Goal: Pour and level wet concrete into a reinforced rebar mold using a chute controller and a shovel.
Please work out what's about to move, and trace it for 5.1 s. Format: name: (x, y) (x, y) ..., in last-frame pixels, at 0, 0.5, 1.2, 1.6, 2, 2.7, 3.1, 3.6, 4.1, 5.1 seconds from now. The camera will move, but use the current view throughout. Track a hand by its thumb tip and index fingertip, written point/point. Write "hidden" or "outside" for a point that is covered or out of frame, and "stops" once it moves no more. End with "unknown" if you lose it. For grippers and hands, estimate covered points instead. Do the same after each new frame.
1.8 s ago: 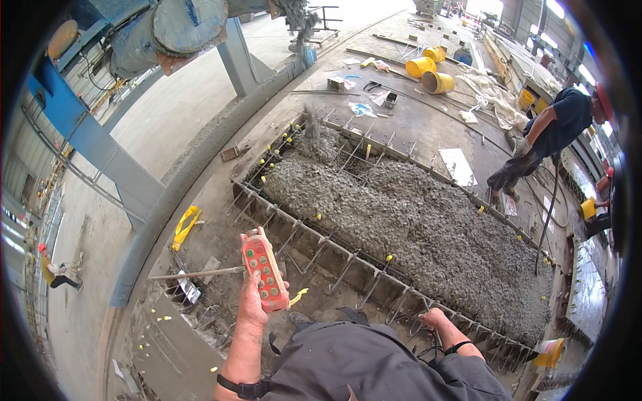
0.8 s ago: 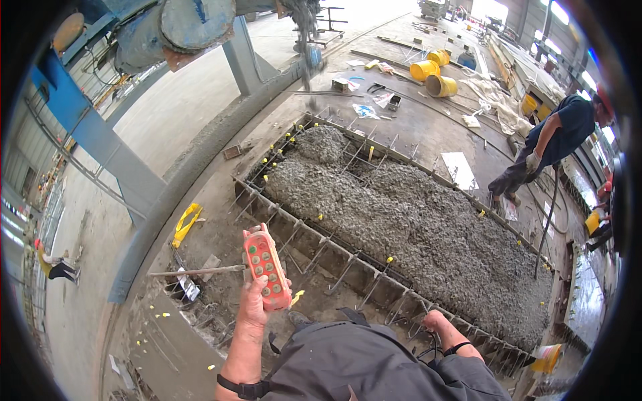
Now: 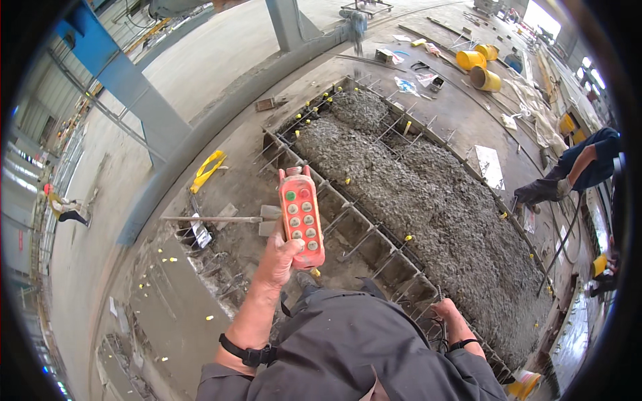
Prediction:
orange remote controller with yellow strap: (301, 219) (304, 217) (306, 216) (307, 215) (309, 219) (304, 222) (303, 218) (316, 218) (324, 226) (274, 237)
short thin metal rod: (441, 301) (441, 299) hidden hidden hidden (436, 296) (432, 297) (438, 302) (454, 307) (441, 322)
left hand: (303, 239)/(304, 210) (304, 239)/(305, 206) (301, 231)/(311, 211) (303, 233)/(310, 208) (305, 237)/(308, 206) (300, 242)/(309, 220) (301, 237)/(307, 213) (313, 235)/(319, 211) (318, 243)/(327, 219) (266, 246)/(286, 237)
right hand: (430, 307)/(437, 311) (434, 308)/(438, 311) (427, 304)/(435, 309) (427, 304)/(434, 309) (428, 303)/(435, 310) (427, 304)/(432, 310) (423, 305)/(429, 310) (429, 309)/(435, 316) (444, 314)/(445, 321) (432, 328)/(432, 330)

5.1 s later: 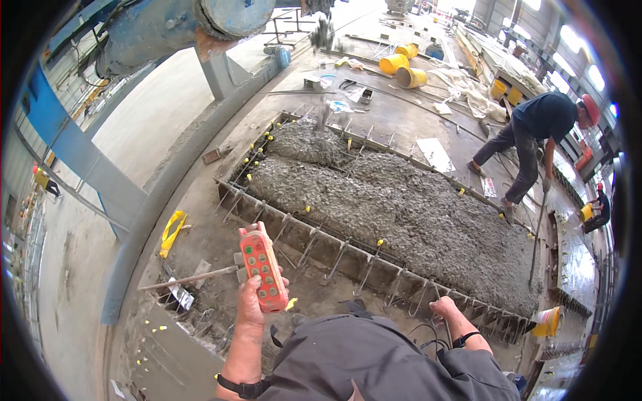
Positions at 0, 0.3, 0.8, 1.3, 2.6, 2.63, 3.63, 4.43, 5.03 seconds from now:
orange remote controller with yellow strap: (263, 269) (261, 271) (263, 264) (259, 261) (258, 266) (259, 266) (260, 268) (262, 258) (240, 271)
left hand: (259, 278)/(273, 266) (256, 279)/(270, 266) (261, 278)/(266, 257) (252, 268)/(263, 254) (260, 265)/(258, 248) (260, 264)/(258, 247) (253, 264)/(258, 257) (265, 268)/(255, 244) (249, 275)/(244, 259)
right hand: (433, 309)/(434, 311) (434, 311)/(434, 312) (431, 306)/(434, 313) (426, 301)/(432, 307) (423, 301)/(429, 307) (424, 300)/(429, 307) (429, 300)/(434, 303) (425, 296)/(431, 301) (430, 303)/(429, 302)

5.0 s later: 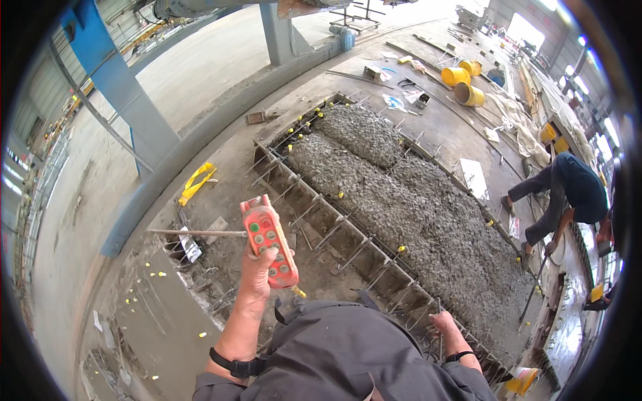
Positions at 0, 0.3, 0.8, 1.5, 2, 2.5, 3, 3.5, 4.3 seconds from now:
orange remote controller with yellow strap: (269, 244) (265, 243) (267, 239) (309, 218) (309, 224) (287, 242) (283, 249) (303, 244) (288, 245)
short thin metal rod: (440, 322) (440, 321) (435, 310) (427, 349) (432, 342) (438, 326) (439, 312) (445, 317) (437, 312)
left hand: (278, 251)/(275, 232) (271, 249)/(267, 229) (270, 245)/(269, 231) (308, 219)/(312, 209) (310, 229)/(313, 223) (290, 246)/(293, 237) (281, 247)/(286, 242) (311, 256)/(302, 232) (299, 261)/(291, 237)
right hand: (431, 323)/(431, 321) (429, 314)/(430, 322) (424, 321)/(428, 323) (422, 353)/(419, 360) (419, 345)/(422, 352) (430, 320)/(432, 325) (430, 304)/(432, 310) (436, 311)/(438, 315) (430, 309)/(429, 309)

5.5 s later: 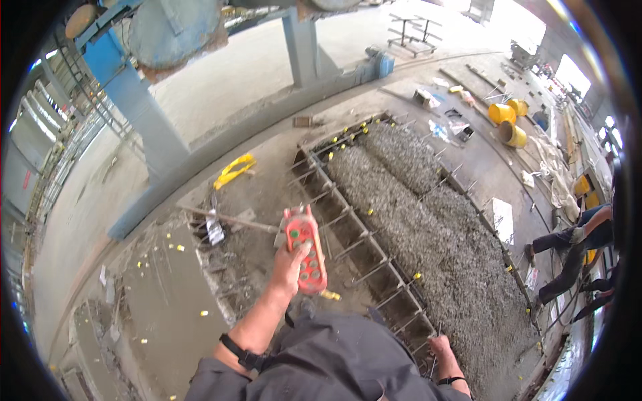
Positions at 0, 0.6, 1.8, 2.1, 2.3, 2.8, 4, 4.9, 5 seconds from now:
orange remote controller with yellow strap: (305, 251) (291, 258) (302, 253) (306, 253) (306, 257) (311, 260) (306, 260) (331, 276) (332, 275)
left hand: (307, 244)/(308, 234) (291, 252)/(296, 252) (299, 257)/(302, 244) (305, 259)/(305, 240) (304, 261)/(304, 243) (307, 261)/(310, 247) (308, 255)/(306, 246) (331, 269)/(334, 267) (332, 268)/(335, 267)
right hand: (427, 341)/(430, 346) (425, 334)/(427, 340) (422, 334)/(425, 340) (425, 330)/(428, 340) (423, 332)/(427, 340) (421, 340)/(423, 343) (426, 336)/(429, 340) (441, 346)/(441, 348) (442, 346)/(442, 349)

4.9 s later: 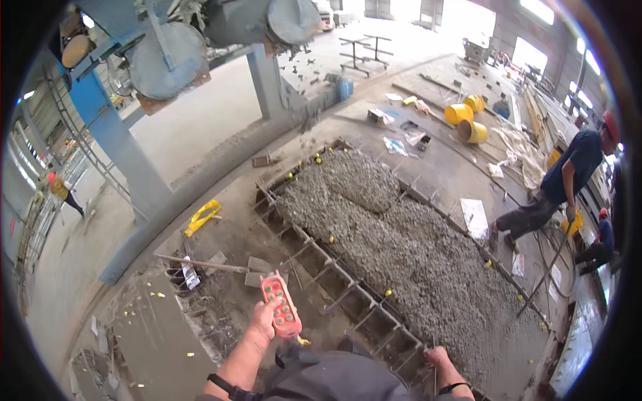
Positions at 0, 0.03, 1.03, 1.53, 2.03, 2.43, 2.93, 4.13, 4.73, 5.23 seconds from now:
orange remote controller with yellow strap: (281, 305) (282, 304) (307, 312) (311, 341) (276, 326) (205, 301) (183, 268) (157, 272) stops
wooden-handled square shovel: (219, 266) (219, 266) (219, 266) (219, 266) (219, 266) (219, 266) (219, 266) (221, 261) (215, 218) (206, 221)
short thin metal rod: (435, 359) (435, 360) outside (353, 385) stops
left hand: (280, 298)/(284, 297) (280, 298)/(285, 296) (308, 311)/(314, 309) (315, 331)/(319, 334) (270, 330)/(275, 323) (208, 310)/(218, 307) (214, 321)/(216, 326) (191, 298)/(188, 305) (184, 306)/(188, 308) (206, 253)/(227, 265)
right hand: (426, 356)/(427, 357) (426, 356)/(428, 358) outside outside (282, 342)/(290, 324) (215, 315)/(222, 305) (192, 270)/(197, 267) (208, 263)/(211, 261) (202, 231)/(206, 229) (180, 219)/(184, 213)

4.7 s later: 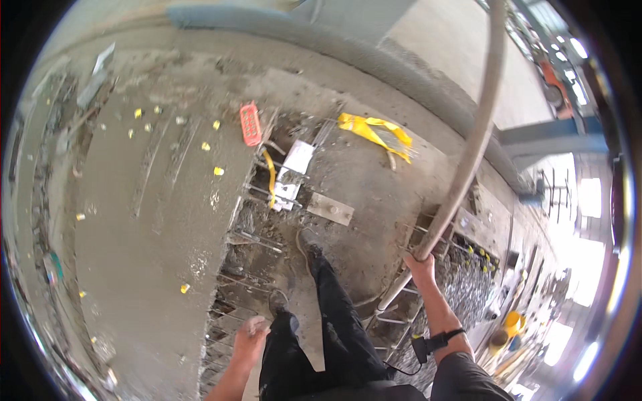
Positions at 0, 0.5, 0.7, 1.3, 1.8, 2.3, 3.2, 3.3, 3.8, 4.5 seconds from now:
wooden-handled square shovel: (425, 249) outside outside (334, 395) (336, 372) (356, 330) (400, 338) (399, 341) (359, 344) (386, 313)
left hand: (268, 329)/(265, 321) (400, 368)/(387, 372) (406, 362)/(401, 366) (368, 376)/(361, 379) (351, 388)/(346, 387) (384, 351)/(382, 348) (418, 365)/(414, 364) (413, 369)/(409, 368) (379, 367)/(379, 366) (403, 341)/(404, 336)
right hand: (406, 255)/(410, 256) outside outside outside outside outside outside outside outside outside

